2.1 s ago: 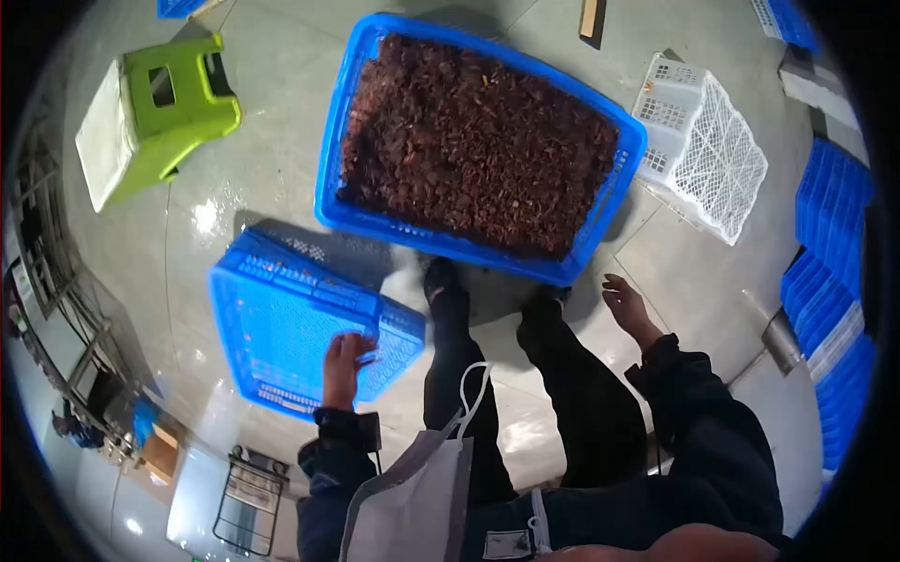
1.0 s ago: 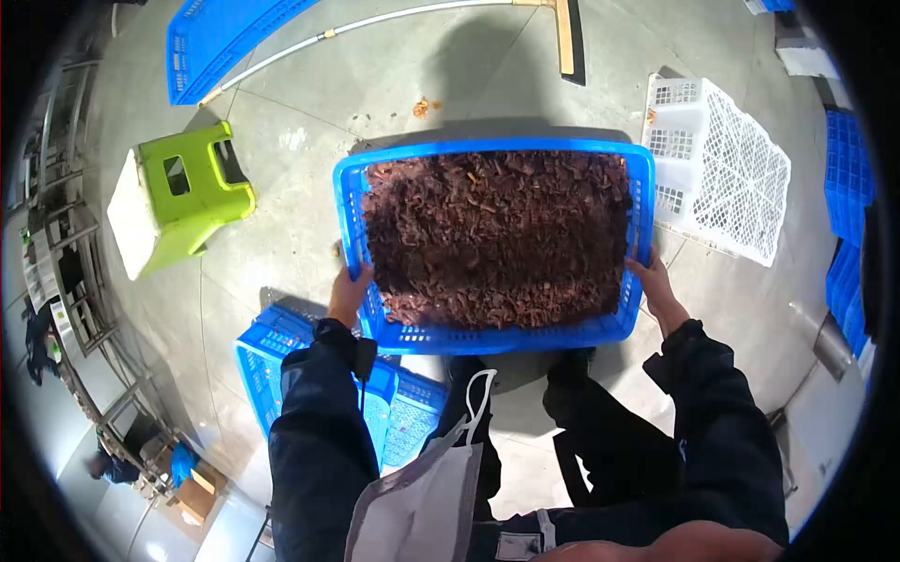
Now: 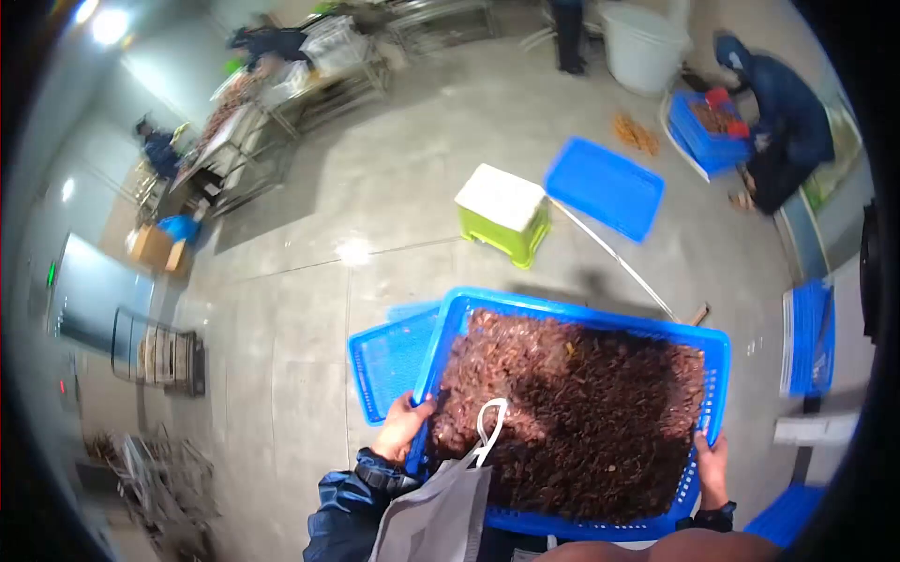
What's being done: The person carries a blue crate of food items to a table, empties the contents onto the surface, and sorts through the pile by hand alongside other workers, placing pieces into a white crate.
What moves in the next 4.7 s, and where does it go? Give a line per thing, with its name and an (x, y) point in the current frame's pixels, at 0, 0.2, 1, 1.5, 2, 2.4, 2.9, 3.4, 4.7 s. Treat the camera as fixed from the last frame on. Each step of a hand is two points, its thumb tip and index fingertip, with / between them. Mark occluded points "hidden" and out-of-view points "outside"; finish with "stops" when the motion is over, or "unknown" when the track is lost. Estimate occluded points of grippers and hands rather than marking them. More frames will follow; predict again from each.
blue perforated plastic crate: (570, 414) (492, 446) (221, 518) (189, 480) (162, 360) (161, 282) (180, 207) (203, 156) (215, 104)
left hand: (434, 401)/(434, 397) (329, 473)/(334, 475) outside outside unknown
right hand: (699, 434)/(703, 434) (653, 424)/(661, 420) (215, 469)/(220, 462) (176, 431)/(176, 424) unknown

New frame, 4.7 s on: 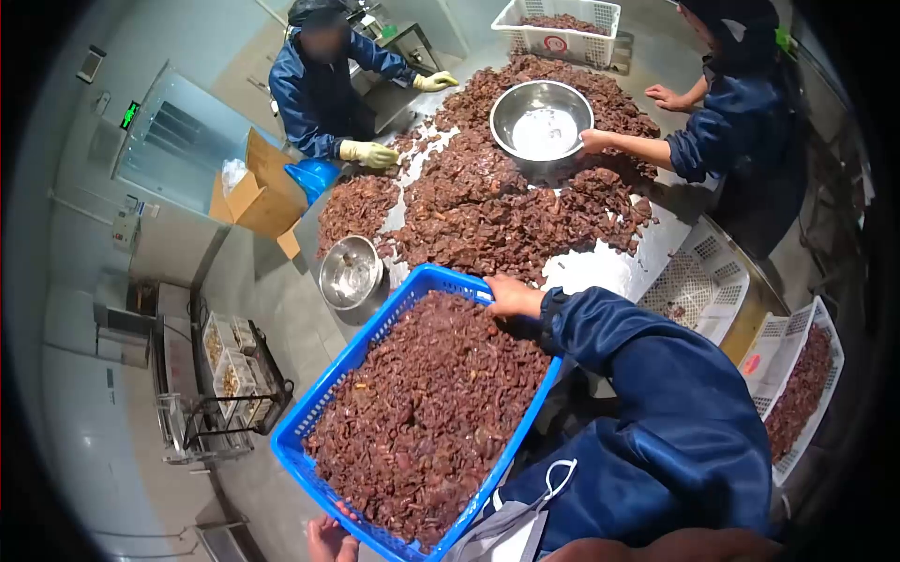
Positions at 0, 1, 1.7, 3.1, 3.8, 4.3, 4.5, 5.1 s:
blue perforated plastic crate: (419, 414) (438, 393) (428, 355) (384, 297) (414, 230) (465, 200) (465, 196) (486, 197)
left hand: (346, 544)/(320, 522) (278, 497)/(313, 471) (220, 435)/(278, 408) (192, 357)/(234, 286) (326, 287)/(310, 269) (441, 319)/(454, 315) (449, 320)/(465, 313) (440, 328)/(442, 331)
right hand: (487, 310)/(481, 288) (547, 339)/(534, 333) (536, 299)/(523, 293) (532, 252)/(510, 235) (602, 230)/(586, 208) (609, 242)/(603, 216) (608, 230)/(604, 202) (607, 106)/(588, 106)

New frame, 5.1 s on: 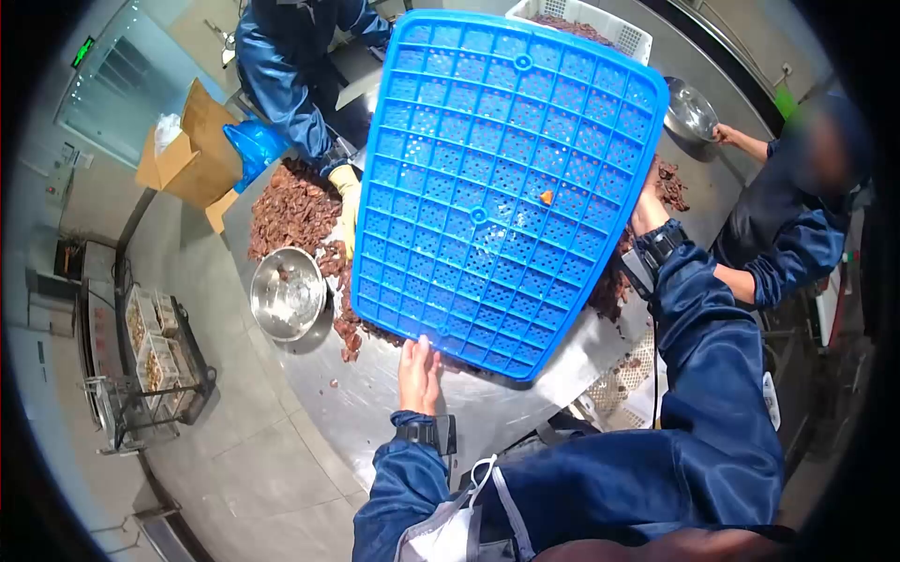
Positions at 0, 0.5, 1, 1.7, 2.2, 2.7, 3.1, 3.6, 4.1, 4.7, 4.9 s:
blue perforated plastic crate: (499, 200) (489, 231) (496, 214) (489, 214) (510, 204) (488, 218) (485, 206) (475, 197) (435, 144) outside outside
left hand: (419, 338)/(420, 341) (409, 337)/(382, 318) (394, 267)/(366, 242) (405, 275)/(353, 253) (422, 292)/(376, 278) (437, 336)/(391, 331) (438, 327)/(391, 327) (426, 343)/(381, 346) (367, 362)/(334, 352) unknown
right hand: (636, 137)/(616, 131) (614, 182)/(598, 178) (637, 183)/(620, 176) (626, 174)/(611, 165) (634, 183)/(619, 179) (614, 184)/(599, 181) (610, 180)/(596, 178) (595, 170)/(580, 173) (591, 83)/(556, 75) outside outside

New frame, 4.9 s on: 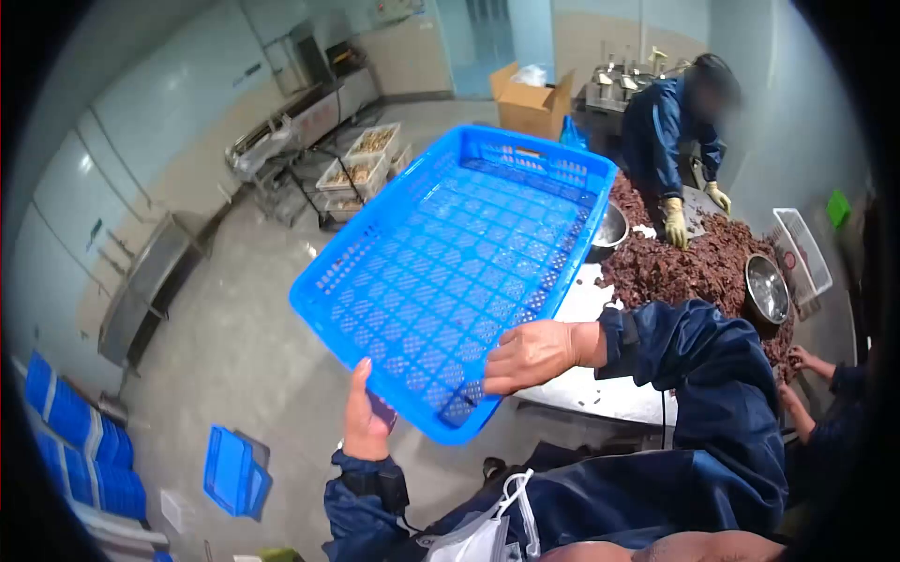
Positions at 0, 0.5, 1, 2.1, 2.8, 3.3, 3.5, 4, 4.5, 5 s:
blue perforated plastic crate: (457, 274) (334, 349) (272, 415) (167, 383) (132, 308) (111, 279) (109, 269) (108, 239) (121, 232) hidden
left hand: (366, 357)/(380, 348) (303, 436)/(310, 423) (260, 464)/(269, 459) (171, 372)/(175, 383) (129, 314)/(128, 327) (109, 284)/(113, 289) (105, 274)/(110, 280) (103, 248)/(106, 252) (119, 236)/(119, 239) (144, 210)/(146, 210)
right hand: (507, 396)/(500, 384) (408, 425)/(388, 431) (309, 438)/(283, 441) (217, 256)/(217, 258) (211, 226)/(213, 227) (173, 220)/(174, 221) (173, 218)/(175, 218) (172, 216)/(174, 216) (155, 240)/(158, 240) (144, 244)/(148, 244)

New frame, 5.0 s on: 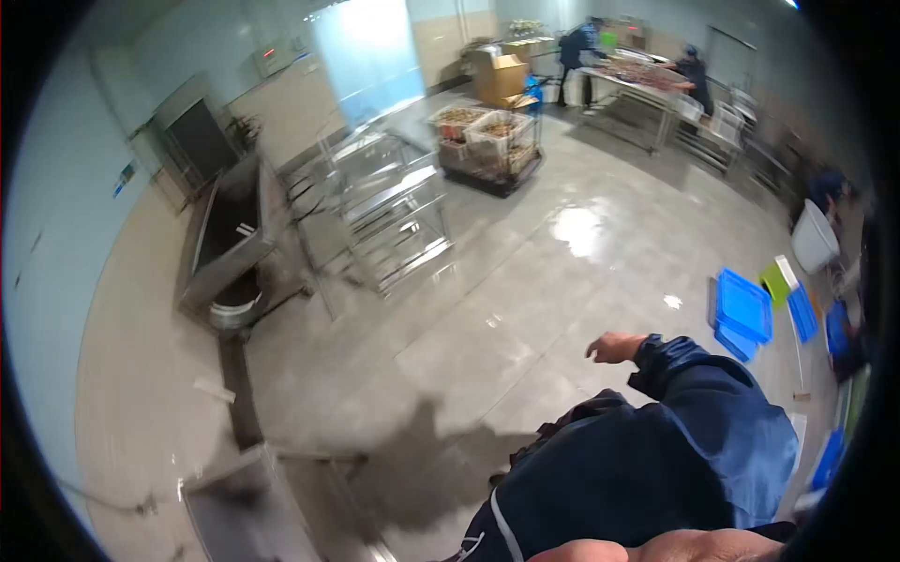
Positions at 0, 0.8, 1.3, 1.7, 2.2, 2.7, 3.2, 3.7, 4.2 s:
left hand: (333, 508)/(322, 509) (482, 289)/(489, 297) (561, 165)/(564, 169) (599, 132)/(598, 134) (611, 114)/(607, 116) (612, 88)/(610, 91) (619, 76)/(617, 78) (628, 75)/(625, 76) (645, 66)/(644, 67)
right hand: (595, 362)/(588, 357) (775, 181)/(777, 180) (745, 94)/(745, 89) (741, 91)/(742, 84) (715, 60)/(716, 53) (691, 40)/(692, 32) (693, 42)/(694, 36) (684, 53)/(684, 49) (681, 77)/(680, 75)

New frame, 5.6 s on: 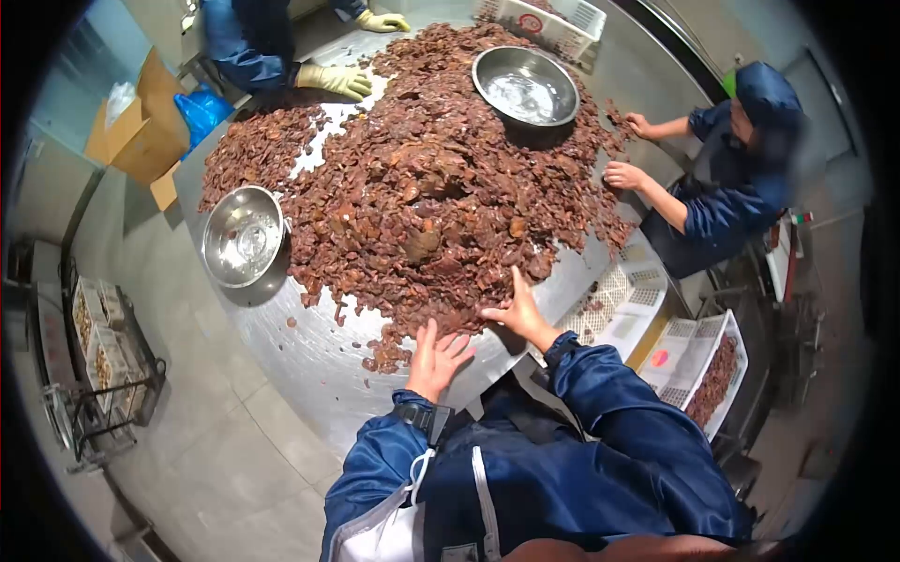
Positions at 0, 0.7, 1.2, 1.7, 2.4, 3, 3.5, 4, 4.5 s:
brown piece of meat: hidden hidden hidden hidden (528, 275) (486, 290) (470, 283) (465, 298) (404, 308)
left hand: (430, 322)/(430, 324) (384, 272)/(367, 264) (365, 296)/(340, 270) (332, 368)/(319, 344) (475, 326)/(469, 316) (488, 296)/(476, 288) (480, 278)/(476, 276) (465, 308)/(457, 298) (416, 310)/(395, 292)
right hand: (485, 313)/(518, 268) (422, 277)/(423, 227) (491, 232)/(477, 213) (501, 240)/(505, 229) (524, 288)/(531, 264) (498, 283)/(494, 279) (485, 279)/(481, 274) (482, 293)/(474, 281) (532, 268)/(528, 252)

